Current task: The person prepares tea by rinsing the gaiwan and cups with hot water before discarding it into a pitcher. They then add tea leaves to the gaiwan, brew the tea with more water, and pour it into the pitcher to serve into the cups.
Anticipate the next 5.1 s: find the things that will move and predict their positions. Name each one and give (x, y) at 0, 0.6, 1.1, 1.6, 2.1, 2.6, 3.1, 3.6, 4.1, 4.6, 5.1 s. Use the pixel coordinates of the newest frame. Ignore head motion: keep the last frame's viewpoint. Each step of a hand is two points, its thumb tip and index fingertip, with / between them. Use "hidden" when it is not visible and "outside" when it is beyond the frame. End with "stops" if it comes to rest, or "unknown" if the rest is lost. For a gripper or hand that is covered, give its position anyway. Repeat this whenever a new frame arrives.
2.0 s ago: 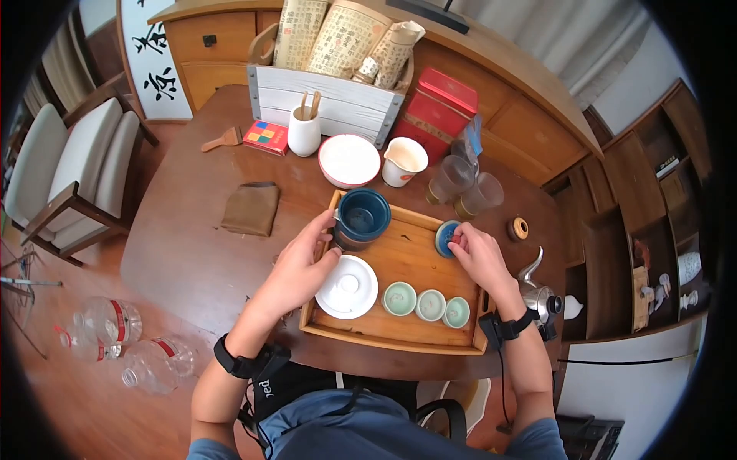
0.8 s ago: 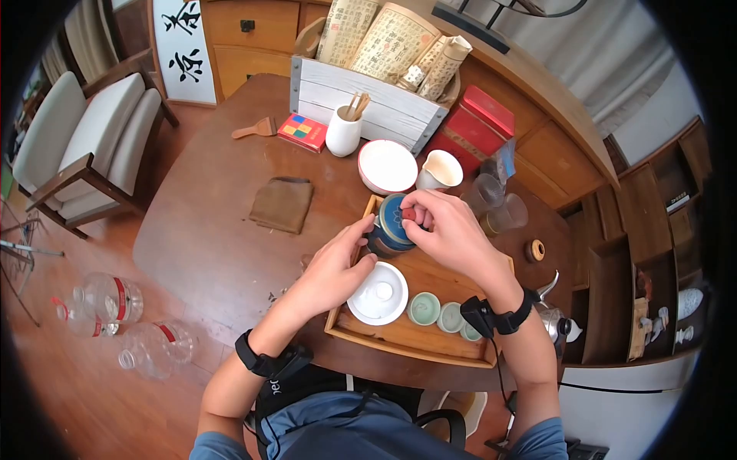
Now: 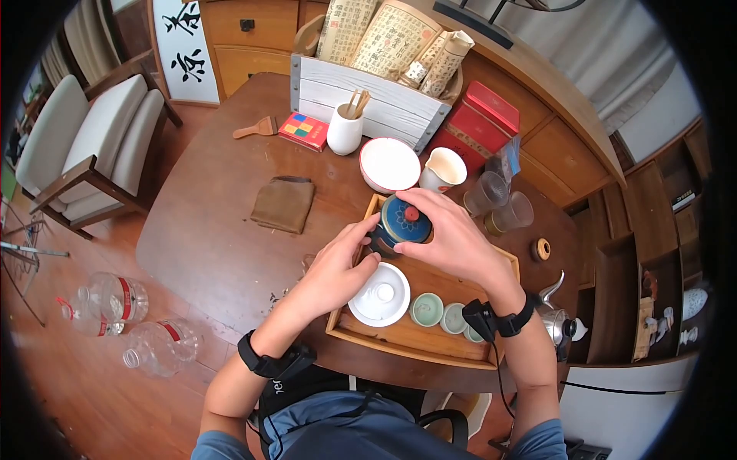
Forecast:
left hand: (375, 259)/(377, 216) (372, 257)/(376, 217) (374, 251)/(377, 215) (372, 255)/(377, 216) (370, 257)/(376, 218) (369, 255)/(375, 218) (370, 254)/(375, 218) (373, 256)/(372, 217) (349, 285)/(357, 286) (355, 298)/(358, 272) (378, 325)/(368, 248)
right hand: (399, 249)/(401, 195) (398, 249)/(401, 198) (400, 247)/(404, 197) (400, 247)/(405, 195) (399, 248)/(404, 197) (399, 249)/(403, 197) (398, 249)/(402, 198) (398, 254)/(410, 190) (480, 298)/(478, 280) (464, 326)/(469, 311) (380, 306)/(390, 287)

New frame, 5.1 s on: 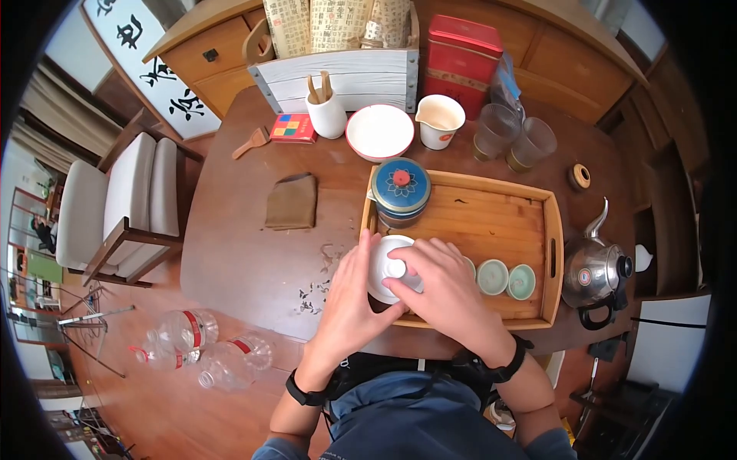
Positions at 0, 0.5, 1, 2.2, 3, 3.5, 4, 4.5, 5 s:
white gaiwan lid: (394, 268) (417, 253) (392, 265) (393, 268) stops
left hand: (400, 302)/(364, 227) (402, 305)/(360, 224) (397, 304)/(355, 225) (394, 301)/(365, 229) (395, 285)/(393, 257) stops
right hand: (391, 283)/(398, 261) (413, 267)/(417, 247) (385, 278)/(390, 257) (386, 281)/(395, 258) (552, 256)/(558, 241) (539, 258)/(545, 241) (532, 259)/(538, 245) (529, 258)/(533, 247) (533, 253)/(535, 241)

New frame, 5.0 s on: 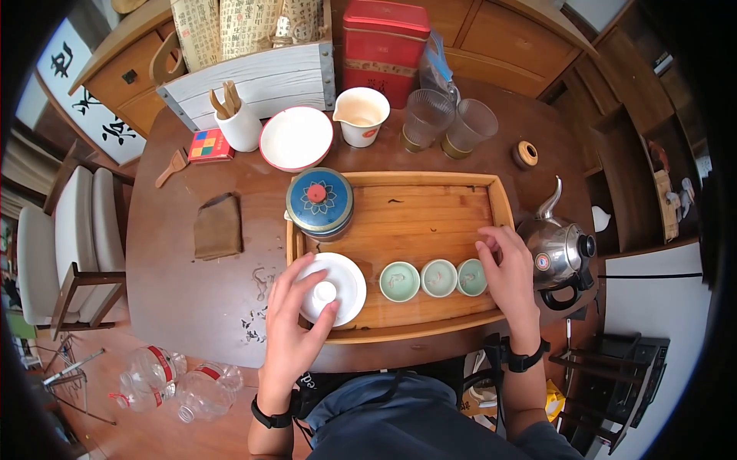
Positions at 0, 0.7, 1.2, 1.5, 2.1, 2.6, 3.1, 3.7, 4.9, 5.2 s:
right hand: (481, 246)/(483, 233) (486, 251)/(486, 238) (476, 258)/(476, 246) (474, 256)/(473, 249) (482, 264)/(484, 253) (487, 270)/(489, 258) (486, 270)/(488, 259) (486, 274)/(489, 263) (478, 272)/(480, 264) (478, 271)/(479, 264)

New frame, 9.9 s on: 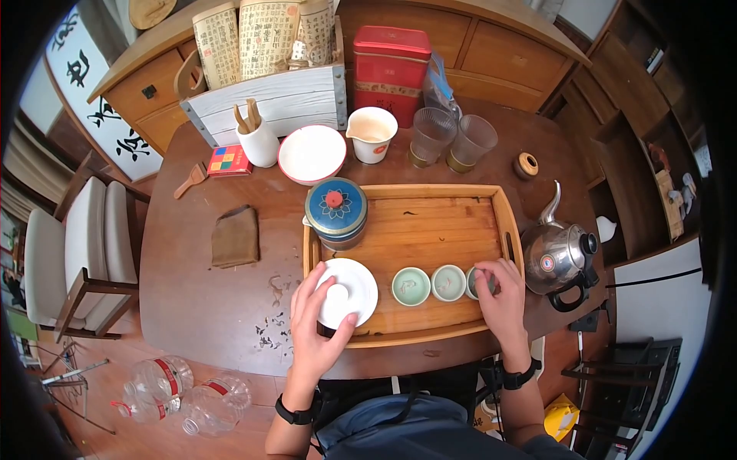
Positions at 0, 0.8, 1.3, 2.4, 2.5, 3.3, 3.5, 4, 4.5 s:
right hand: (479, 275)/(480, 268) (484, 274)/(485, 267) (472, 277)/(472, 270) (445, 292)/(450, 269) (445, 293)/(451, 269) (442, 294)/(450, 269) stops

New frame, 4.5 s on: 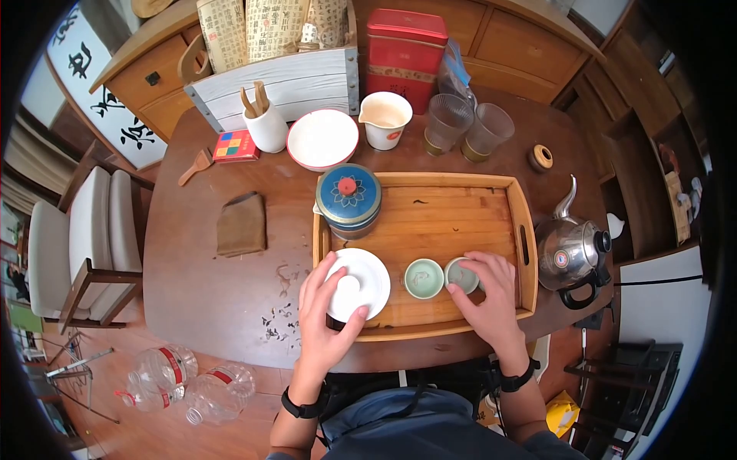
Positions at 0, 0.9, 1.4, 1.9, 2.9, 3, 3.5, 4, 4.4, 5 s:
white gaiwan lid: (355, 284) (355, 284) (355, 284) (355, 284) (356, 283) (356, 284) (320, 271) (290, 300) (289, 305) (284, 309)
small pale green teacup: (462, 275) (462, 275) (462, 275) (462, 275) (469, 274) (466, 274) (459, 276) (409, 275) (366, 263) (358, 263)
left hand: (364, 308)/(345, 271) (363, 309)/(344, 272) (364, 308)/(345, 270) (363, 309)/(345, 270) (353, 301)/(346, 272) (354, 300)/(346, 273) (322, 285)/(308, 267) (279, 304)/(279, 293) (277, 310)/(277, 299) (273, 315)/(271, 301)
right hand: (452, 288)/(462, 266) (453, 288)/(462, 268) (452, 289)/(465, 266) (455, 299)/(467, 258) (464, 299)/(470, 255) (463, 299)/(468, 254) (452, 306)/(455, 253) (399, 307)/(402, 251) (365, 293)/(357, 241) (379, 292)/(327, 255)

